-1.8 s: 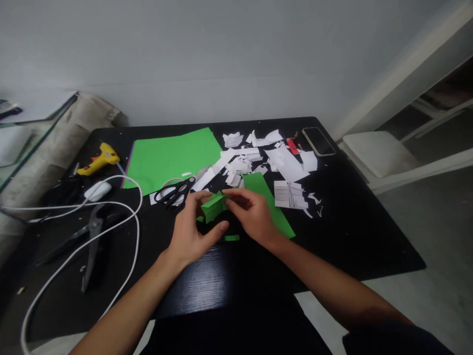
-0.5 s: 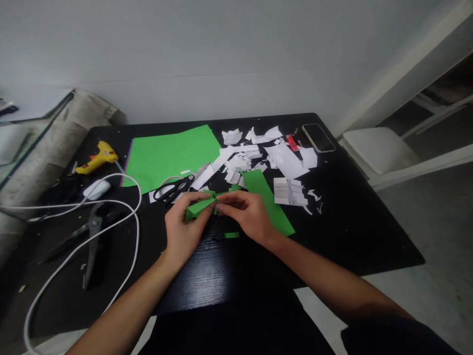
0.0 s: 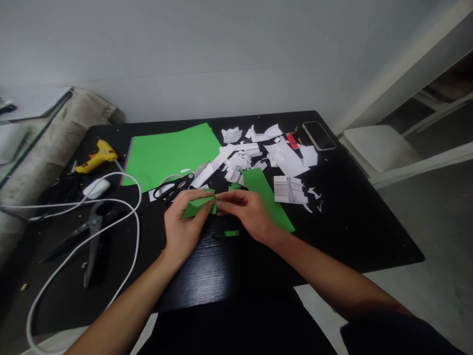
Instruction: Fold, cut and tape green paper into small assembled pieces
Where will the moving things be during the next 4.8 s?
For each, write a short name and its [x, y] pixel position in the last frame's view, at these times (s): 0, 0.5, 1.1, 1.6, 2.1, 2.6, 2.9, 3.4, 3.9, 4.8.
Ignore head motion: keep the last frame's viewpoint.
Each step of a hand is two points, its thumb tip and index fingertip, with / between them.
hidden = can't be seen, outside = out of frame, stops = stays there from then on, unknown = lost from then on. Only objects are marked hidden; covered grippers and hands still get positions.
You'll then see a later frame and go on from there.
folded green paper piece: [201, 205] [200, 206] [200, 207] [200, 207] [200, 207] [200, 207] [201, 208] [205, 205] [214, 201] [225, 193]
left hand: [212, 200]/[211, 195] [212, 200]/[213, 199] [212, 200]/[212, 199] [212, 200]/[212, 199] [212, 200]/[212, 199] [210, 200]/[211, 199] [211, 201]/[212, 199] [213, 202]/[216, 198] [214, 204]/[214, 197] [214, 205]/[212, 220]
right hand: [214, 205]/[215, 197] [213, 204]/[214, 198] [213, 205]/[215, 198] [214, 205]/[216, 199] [212, 208]/[215, 200] [211, 212]/[215, 200] [211, 209]/[215, 201] [211, 208]/[219, 201] [215, 201]/[221, 196] [224, 191]/[230, 185]

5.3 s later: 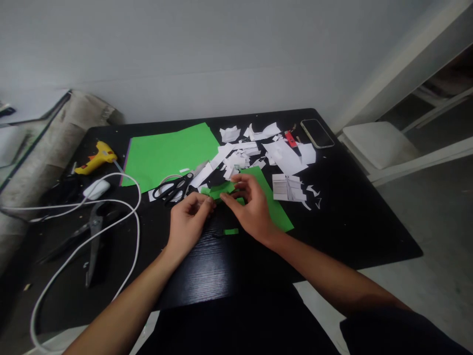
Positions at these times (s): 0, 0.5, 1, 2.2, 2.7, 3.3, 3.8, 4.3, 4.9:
folded green paper piece: [220, 190] [220, 185] [221, 189] [219, 197] [220, 196] [219, 198] [219, 199] [219, 204] [221, 217]
left hand: [212, 198]/[213, 206] [214, 202]/[214, 209] [217, 205]/[214, 209] [214, 203]/[213, 195] [215, 204]/[217, 197] [217, 204]/[218, 202] [214, 203]/[217, 202] [214, 201]/[211, 190] [213, 211]/[213, 211]
right hand: [222, 192]/[231, 179] [217, 198]/[217, 189] [217, 195]/[224, 197] [220, 197]/[226, 203] [223, 194]/[228, 199] [219, 194]/[222, 195] [217, 196]/[217, 197] [219, 202]/[216, 192] [219, 211]/[215, 199]

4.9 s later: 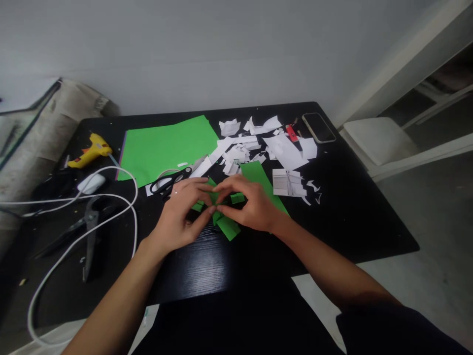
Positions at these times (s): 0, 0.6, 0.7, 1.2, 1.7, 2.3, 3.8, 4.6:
folded green paper piece: [220, 212] [222, 213] [222, 213] [224, 213] [224, 215] [223, 215] [221, 198] [219, 196]
left hand: [211, 206]/[211, 206] [211, 207]/[211, 203] [212, 207]/[211, 203] [209, 205]/[209, 202] [211, 208]/[210, 203] [212, 209]/[209, 204] [213, 203]/[209, 187] [213, 201]/[208, 188]
right hand: [218, 206]/[213, 194] [219, 205]/[217, 205] [218, 204]/[217, 206] [217, 206]/[215, 206] [216, 206]/[215, 208] [217, 206]/[218, 209] [220, 195]/[220, 201] [221, 196]/[219, 199]

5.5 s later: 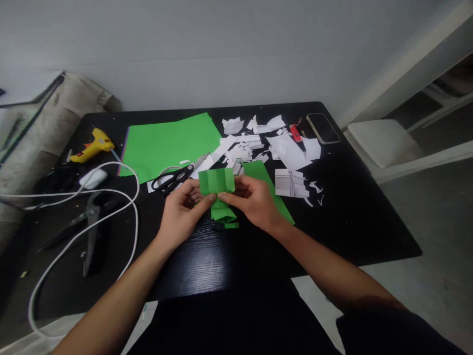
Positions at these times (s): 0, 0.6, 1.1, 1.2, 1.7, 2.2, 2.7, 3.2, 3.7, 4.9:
folded green paper piece: [219, 192] [218, 191] [218, 193] [218, 193] [216, 191] [209, 190] [217, 194] stops
left hand: [216, 196]/[212, 189] [217, 195]/[219, 195] [217, 194]/[217, 197] [217, 195]/[217, 196] [217, 194]/[217, 195] [216, 194]/[216, 195] [217, 195]/[216, 200] [212, 190]/[209, 206] [208, 188]/[206, 204] [214, 195]/[205, 185]
right hand: [215, 197]/[221, 186] [215, 197]/[221, 186] [215, 196]/[221, 187] [215, 196]/[222, 187] [215, 197]/[221, 189] [233, 179]/[240, 167] [215, 192]/[225, 197] [216, 190]/[225, 195] [216, 190]/[227, 194] [217, 195]/[225, 173]

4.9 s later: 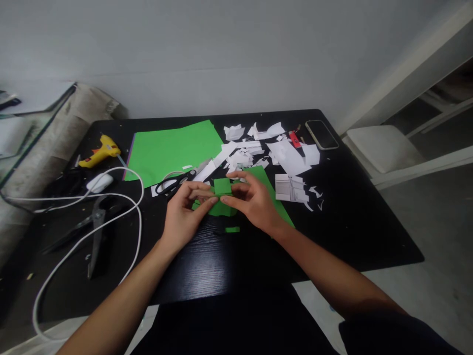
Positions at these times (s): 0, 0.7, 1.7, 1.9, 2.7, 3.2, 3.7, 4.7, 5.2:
folded green paper piece: [222, 196] [224, 196] [227, 195] [227, 195] [226, 198] [234, 196] [224, 204] [215, 198] [213, 197]
left hand: [216, 200]/[208, 189] [213, 199]/[210, 200] [221, 206]/[221, 199] [221, 204]/[220, 200] [220, 200]/[219, 203] [222, 203]/[221, 209] [221, 199]/[217, 202] [217, 199]/[208, 210] [214, 198]/[204, 210]
right hand: [219, 200]/[226, 178] [217, 197]/[223, 197] [220, 194]/[225, 192] [221, 194]/[226, 191] [219, 196]/[227, 188] [229, 184]/[241, 178] [213, 208]/[232, 186] [220, 197]/[224, 199] [217, 197]/[220, 198]

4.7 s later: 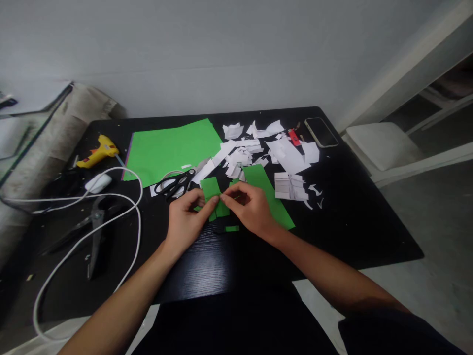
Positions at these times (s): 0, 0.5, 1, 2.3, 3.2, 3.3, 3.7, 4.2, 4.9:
left hand: [216, 198]/[207, 209] [213, 197]/[203, 209] [215, 198]/[205, 207] [214, 192]/[209, 205] [222, 198]/[218, 197] [222, 198]/[218, 205] [207, 181]/[198, 220] [208, 196]/[208, 189] [208, 191]/[201, 183]
right hand: [219, 196]/[223, 198] [217, 196]/[219, 197] [218, 197]/[221, 196] [211, 203]/[220, 196] [224, 192]/[227, 182] [225, 195]/[226, 173] [217, 196]/[219, 194] [216, 195]/[221, 196] [212, 207]/[218, 198]

